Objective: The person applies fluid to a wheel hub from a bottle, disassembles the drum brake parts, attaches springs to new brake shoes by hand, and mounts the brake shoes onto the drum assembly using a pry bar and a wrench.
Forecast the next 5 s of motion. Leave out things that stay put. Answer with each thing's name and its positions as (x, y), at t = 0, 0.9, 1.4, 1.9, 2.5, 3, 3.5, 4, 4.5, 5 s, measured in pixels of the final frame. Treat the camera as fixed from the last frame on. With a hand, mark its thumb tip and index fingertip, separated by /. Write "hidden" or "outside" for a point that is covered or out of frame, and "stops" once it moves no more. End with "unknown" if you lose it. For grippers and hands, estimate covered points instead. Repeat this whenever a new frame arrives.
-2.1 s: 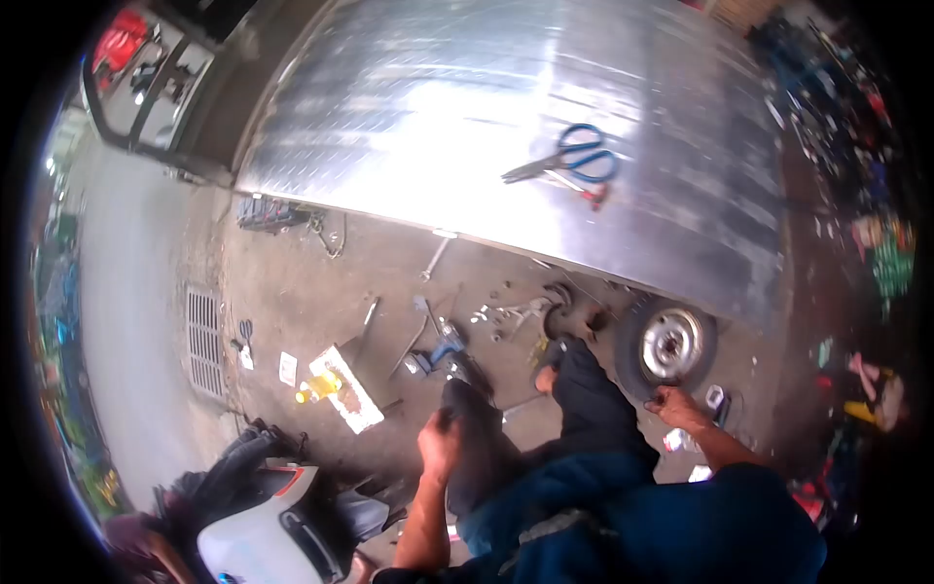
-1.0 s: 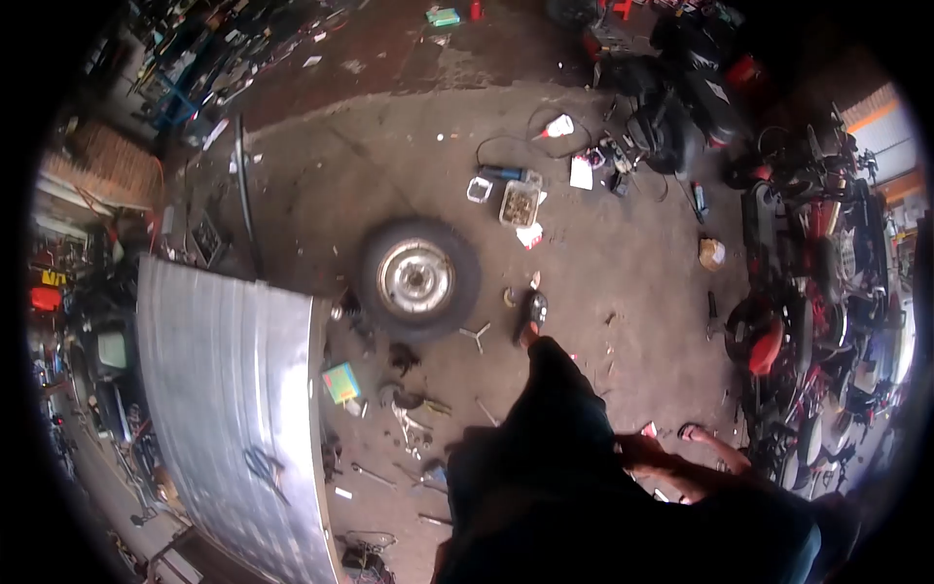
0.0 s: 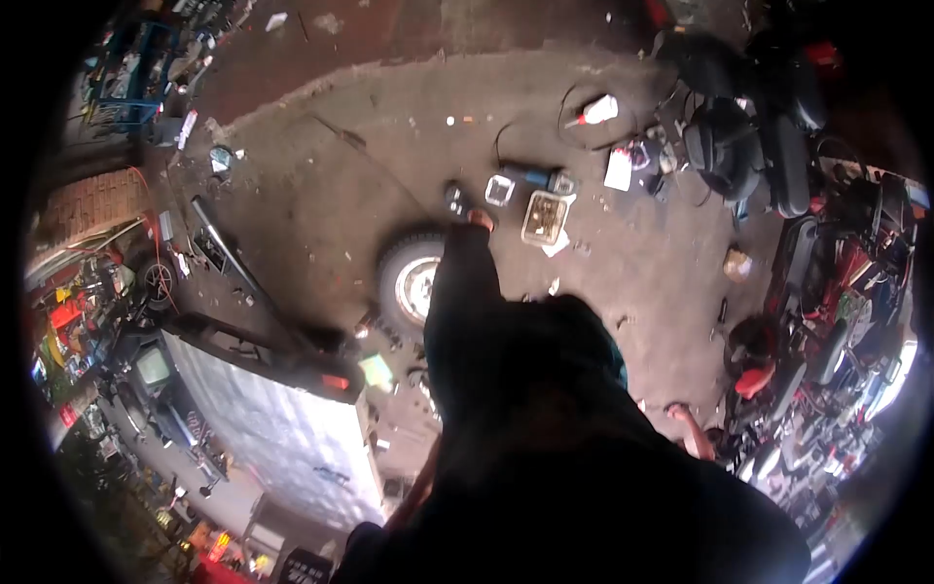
left hand: (441, 472)/(441, 464) (300, 43)/(319, 50) outside unknown
right hand: (641, 427)/(632, 413) outside unknown

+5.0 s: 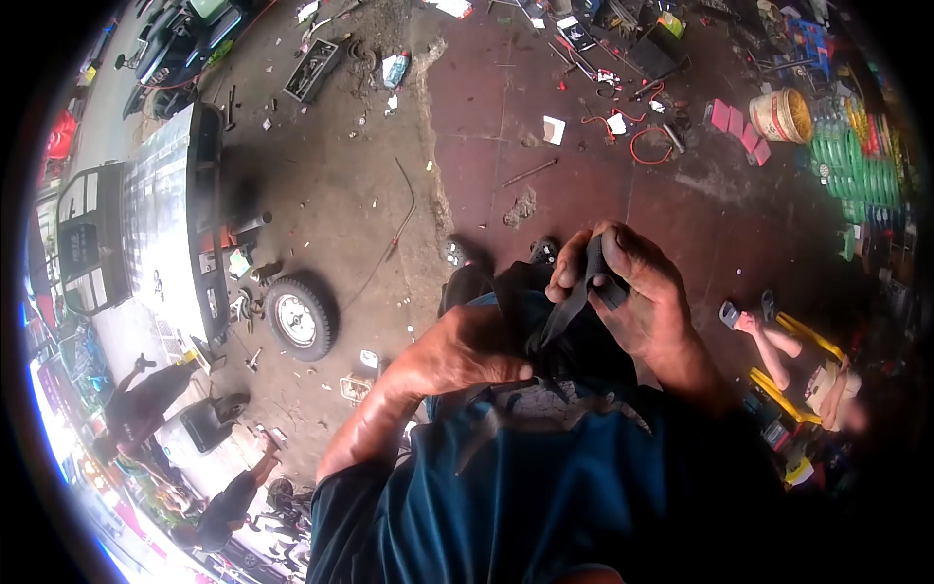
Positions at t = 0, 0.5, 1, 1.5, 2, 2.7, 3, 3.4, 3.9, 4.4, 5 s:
left hand: (528, 366)/(525, 332) (493, 331)/(494, 288) (417, 273)/(437, 266) (459, 241)/(468, 244) (460, 351)/(456, 326) (490, 332)/(500, 321) (536, 333)/(549, 309) (483, 373)/(489, 335) (465, 347)/(467, 339) (447, 337)/(447, 330) (388, 357)/(406, 340)
right hand: (626, 233)/(583, 261) (555, 309)/(555, 310) (556, 274)/(544, 295) (549, 276)/(540, 297) (528, 280)/(520, 303) (483, 357)/(479, 349) (487, 360)/(471, 357) (487, 347)/(485, 358) (492, 354)/(477, 325) (468, 352)/(457, 332) (419, 361)/(410, 340)

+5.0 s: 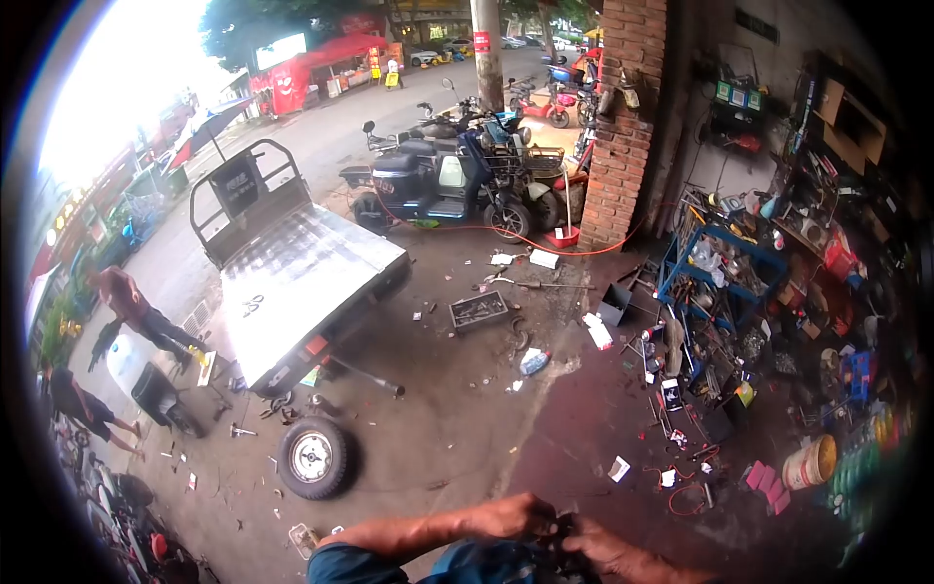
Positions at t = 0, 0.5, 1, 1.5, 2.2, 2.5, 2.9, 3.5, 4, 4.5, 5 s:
left hand: (552, 529)/(553, 529) (556, 520)/(557, 523) (558, 544)/(561, 535) (620, 516)/(610, 511) (603, 490)/(594, 490) (562, 509)/(557, 497) (511, 539)/(512, 532) (572, 522)/(581, 513) (583, 524)/(591, 495) (571, 525)/(566, 520) (586, 523)/(585, 523)
right hand: (554, 543)/(546, 533) (633, 485)/(619, 522) (647, 454)/(639, 482) (644, 451)/(624, 470) (599, 507)/(592, 508) (618, 492)/(602, 504) (602, 501)/(596, 519) (576, 537)/(567, 533) (582, 524)/(573, 523) (576, 525)/(581, 537) (598, 526)/(590, 512)

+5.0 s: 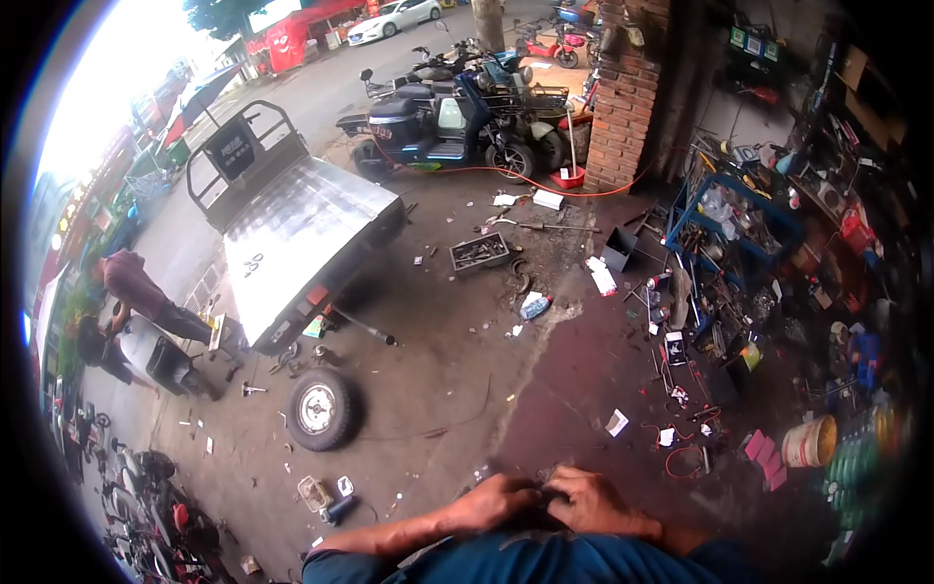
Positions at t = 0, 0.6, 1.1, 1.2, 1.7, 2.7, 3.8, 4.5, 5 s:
plastic squeeze bottle of amber oil with nozzle: (632, 28) (632, 28) hidden hidden hidden hidden hidden outside outside
left hand: (535, 502)/(538, 499) (536, 484)/(533, 489) (530, 487)/(537, 489) (534, 483)/(538, 493) (532, 488)/(519, 501) (443, 445)/(442, 452) (519, 258)/(516, 265) (522, 204)/(522, 208) unknown
right hand: (549, 505)/(543, 488) (551, 503)/(538, 494) (550, 497)/(537, 471) (545, 501)/(534, 487) (565, 511)/(561, 507) (656, 381)/(655, 377) (690, 225)/(688, 222) (631, 24)/(636, 22) unknown

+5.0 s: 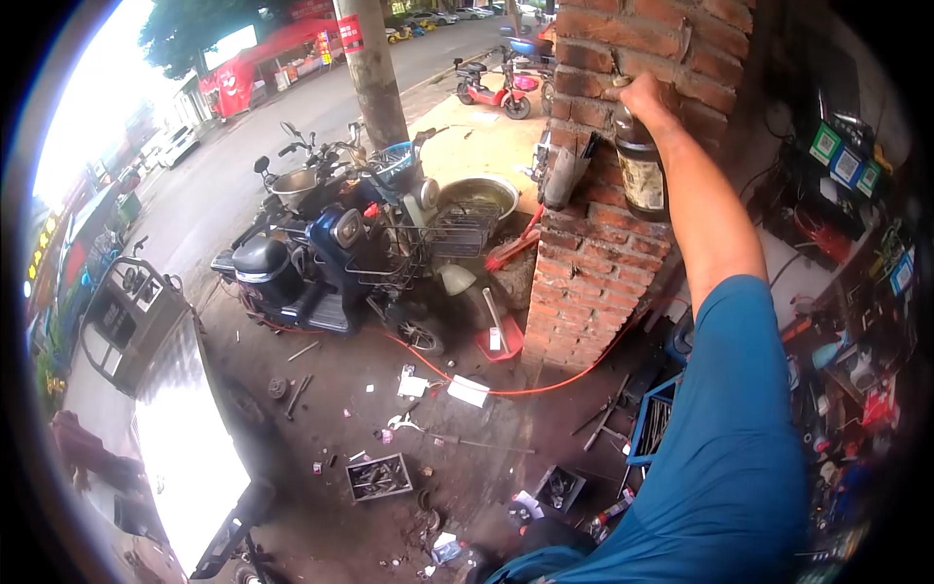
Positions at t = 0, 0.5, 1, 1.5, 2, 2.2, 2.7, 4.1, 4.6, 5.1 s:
plastic squeeze bottle of amber oil with nozzle: (624, 96) (601, 33) outside hidden hidden hidden hidden hidden hidden hidden

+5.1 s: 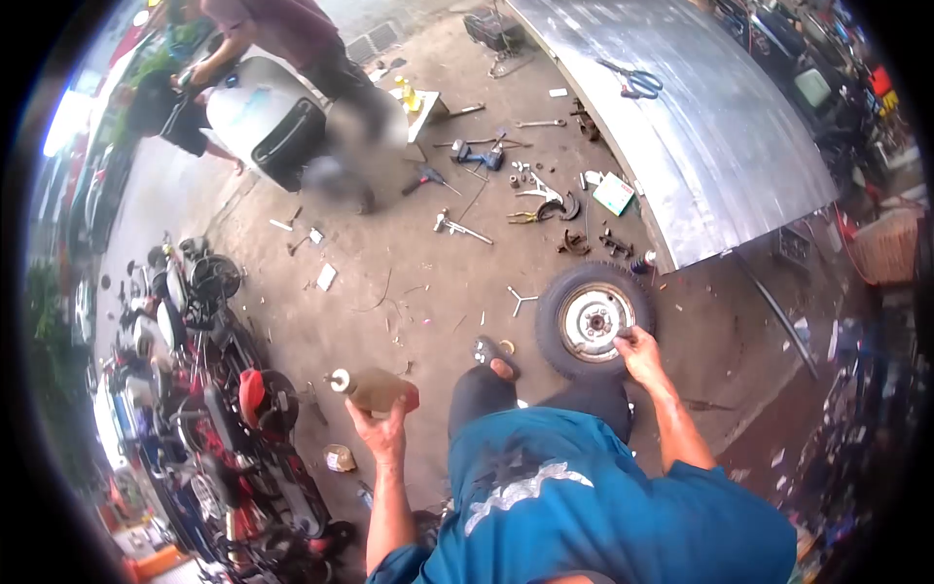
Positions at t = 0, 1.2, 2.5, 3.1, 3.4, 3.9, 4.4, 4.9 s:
plastic squeeze bottle of amber oil with nozzle: (376, 390) (472, 83) (570, 110) stops
left hand: (401, 398)/(361, 382) (457, 94)/(460, 76) (555, 107)/(566, 100) stops
right hand: (621, 342)/(624, 335) (574, 145)/(581, 147) (612, 151)/(613, 154) (610, 163)/(617, 166) (606, 163)/(612, 165) stops

